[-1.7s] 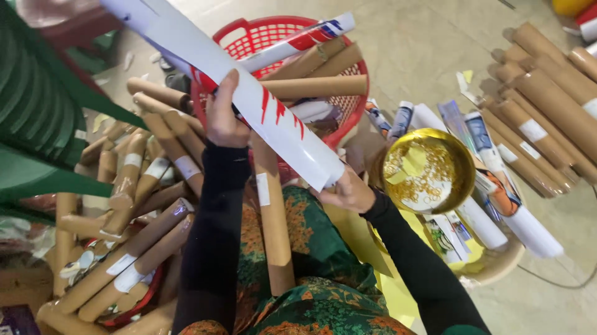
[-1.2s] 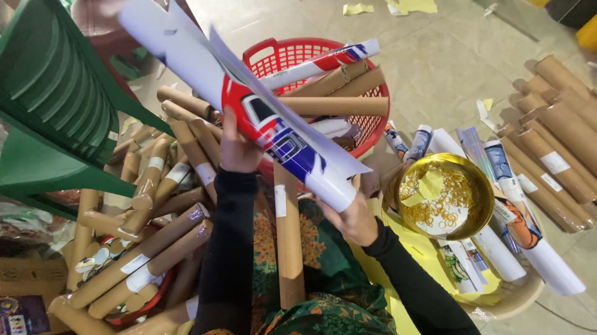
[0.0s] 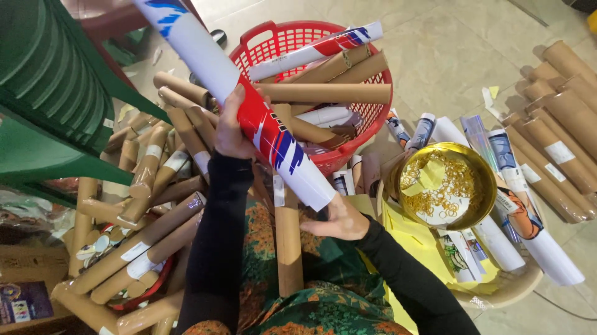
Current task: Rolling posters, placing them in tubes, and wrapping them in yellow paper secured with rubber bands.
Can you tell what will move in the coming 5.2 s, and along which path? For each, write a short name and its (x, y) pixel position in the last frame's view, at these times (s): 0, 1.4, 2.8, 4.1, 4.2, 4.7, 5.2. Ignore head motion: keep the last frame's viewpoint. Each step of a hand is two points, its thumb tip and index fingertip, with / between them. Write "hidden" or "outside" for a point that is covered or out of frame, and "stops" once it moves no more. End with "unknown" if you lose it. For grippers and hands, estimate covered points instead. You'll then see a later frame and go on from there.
rolled white poster with red and blue print: (241, 100) (229, 118) (207, 92) (232, 101) (232, 102) (244, 100) (290, 85)
left hand: (237, 84)/(253, 85) (208, 92)/(231, 91) (216, 87)/(228, 76) (237, 108)/(248, 95) (234, 104)/(247, 96) (224, 93)/(250, 90) (300, 92)/(290, 74)
right hand: (306, 225)/(299, 184) (311, 159)/(306, 146) (319, 185)/(321, 179) (320, 213)/(310, 196) (319, 214)/(309, 197) (305, 225)/(301, 187) (359, 196)/(348, 198)

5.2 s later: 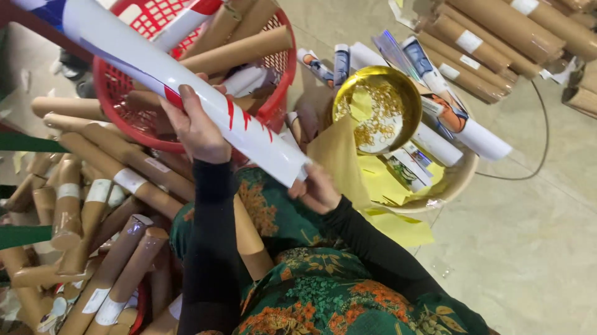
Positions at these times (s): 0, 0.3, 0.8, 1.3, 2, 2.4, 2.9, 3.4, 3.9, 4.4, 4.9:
rolled white poster with red and blue print: (177, 84) (237, 98) (185, 120) (232, 180) (222, 210) (216, 218) (211, 216) (219, 213) (218, 212) (229, 208) (236, 206)
large yellow wrapping sheet: (336, 166) (340, 170) (299, 155) (214, 204) (204, 202) (221, 202) (246, 195) (247, 196) (241, 201) (226, 196) (238, 197)
torn yellow paper scrap: hidden hidden hidden hidden hidden hidden hidden hidden (397, 150) (436, 111) (420, 146)
left hand: (185, 89)/(169, 73) (246, 103)/(229, 82) (194, 133)/(192, 115) (241, 192)/(227, 158) (225, 217)/(228, 192) (223, 227)/(220, 198) (220, 227)/(213, 198) (229, 225)/(221, 193) (230, 220)/(221, 190) (241, 214)/(234, 186) (247, 210)/(239, 183)
right hand: (304, 169)/(295, 174) (349, 140)/(353, 143) (301, 128)/(288, 113) (188, 257)/(173, 242) (226, 283)/(203, 280) (251, 162)/(246, 149) (302, 132)/(304, 129) (312, 120)/(314, 130) (403, 117)/(412, 111) (387, 102)/(392, 80) (318, 170)/(311, 163)

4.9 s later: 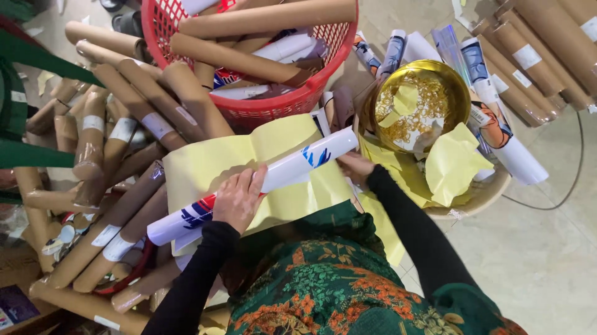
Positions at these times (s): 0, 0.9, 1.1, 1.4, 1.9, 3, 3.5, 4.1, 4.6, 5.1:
rolled white poster with red and blue print: (254, 186) (262, 188) (265, 190) (274, 183) (281, 185) (269, 172) hidden hidden hidden hidden
large yellow wrapping sheet: (257, 177) (264, 154) (263, 156) (266, 161) (272, 163) (254, 147) (280, 152) (266, 153) (259, 161) (255, 127)
left hand: (264, 192)/(262, 164) (265, 199)/(270, 166) (270, 198)/(264, 166) (281, 192)/(270, 166) (189, 179)/(173, 170) (260, 207)/(243, 174) (273, 182)/(277, 153) (256, 173)/(251, 150) (248, 192)/(234, 165) (228, 133)/(223, 117)
right hand: (338, 164)/(332, 154) (305, 193)/(301, 167) (286, 195)/(276, 186) (297, 188)/(292, 182) (306, 189)/(306, 186) (297, 174)/(298, 165) (296, 161)/(295, 145) (301, 167)/(300, 135) (287, 171)/(274, 144) (284, 125)/(276, 110)

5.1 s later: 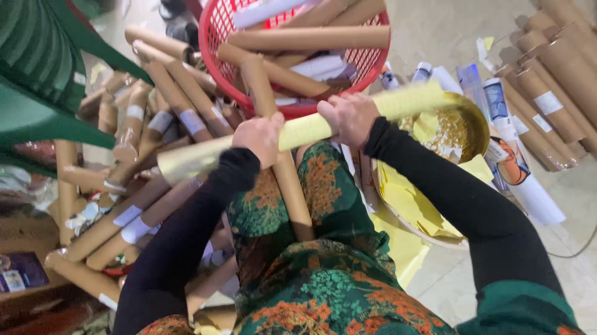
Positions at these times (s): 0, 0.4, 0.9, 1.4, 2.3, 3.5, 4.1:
large yellow wrapping sheet: (303, 130) (334, 98) (261, 44) (229, 70) (179, 47) (182, 32) (213, 65)
brown cardboard tube with white label: (280, 156) (280, 156) (280, 156) (280, 156) (280, 156) (303, 130) (298, 186)
left hand: (276, 133)/(275, 117) (301, 144)/(301, 118) (271, 18)/(268, 18) (187, 24)/(214, 28) (165, 23)/(182, 29) outside (242, 66)/(240, 60)
right hand: (331, 132)/(327, 116) (328, 98)/(327, 91) (279, 122)/(277, 75) (276, 148)/(274, 75) (290, 110)/(284, 94) (283, 125)/(295, 90) (284, 176)/(287, 141)

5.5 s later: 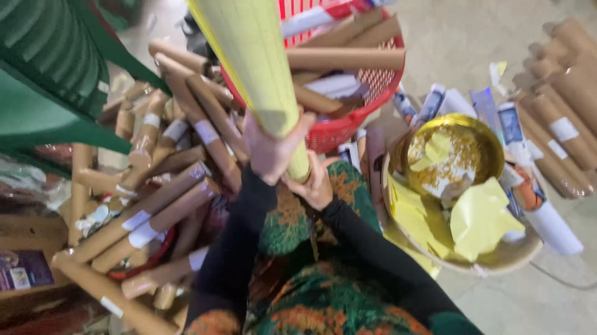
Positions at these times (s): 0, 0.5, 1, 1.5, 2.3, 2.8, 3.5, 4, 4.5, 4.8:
large yellow wrapping sheet: (261, 74) (285, 98) (288, 119) (327, 170) (326, 203) (336, 153) (363, 170) (376, 181) (368, 169) (318, 107)
brown cardboard tube with white label: (306, 209) (308, 206) (309, 211) (309, 229) (314, 235) (306, 215) (306, 223) (310, 223) (307, 215) (306, 209)
left hand: (311, 125)/(295, 106) (321, 127)/(304, 113) (316, 150)/(305, 134) (334, 187)/(322, 153) (326, 225)/(338, 189) (339, 186)/(349, 134) (363, 197)/(368, 162) (361, 204)/(370, 173) (364, 192)/(345, 159) (327, 142)/(316, 105)
right hand: (282, 181)/(296, 153) (289, 180)/(301, 152) (288, 178)/(301, 150) (300, 183)/(308, 159) (344, 226)/(330, 212) (384, 236)/(349, 212) (397, 184)/(402, 179) (397, 205)/(403, 211) (370, 185)/(357, 177) (322, 167)/(329, 84)

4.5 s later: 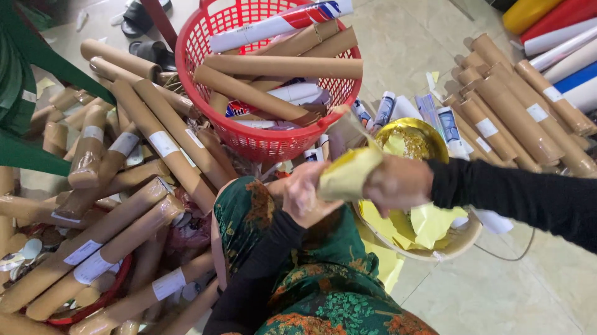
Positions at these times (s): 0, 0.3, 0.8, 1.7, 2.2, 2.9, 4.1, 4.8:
large yellow wrapping sheet: (347, 173) (297, 113) (260, 84) (296, 137) (299, 131) (275, 102) (276, 183) (299, 174)
brown cardboard tube with white label: (292, 222) (290, 216) (274, 181) (294, 216) (294, 200) (282, 191) (281, 222) (296, 232)
left hand: (343, 196)/(325, 165) (307, 148)/(294, 111) (288, 110)/(272, 86) (302, 181)/(271, 140) (300, 203)/(256, 143) (289, 167)/(266, 119) (298, 198)/(289, 179) (293, 223)/(246, 145)
right hand: (351, 188)/(337, 181) (303, 172)/(310, 91) (250, 161)/(261, 132) (277, 182)/(284, 154) (272, 181)/(276, 160) (269, 177)/(271, 126) (279, 199)/(271, 184) (279, 208)/(287, 154)

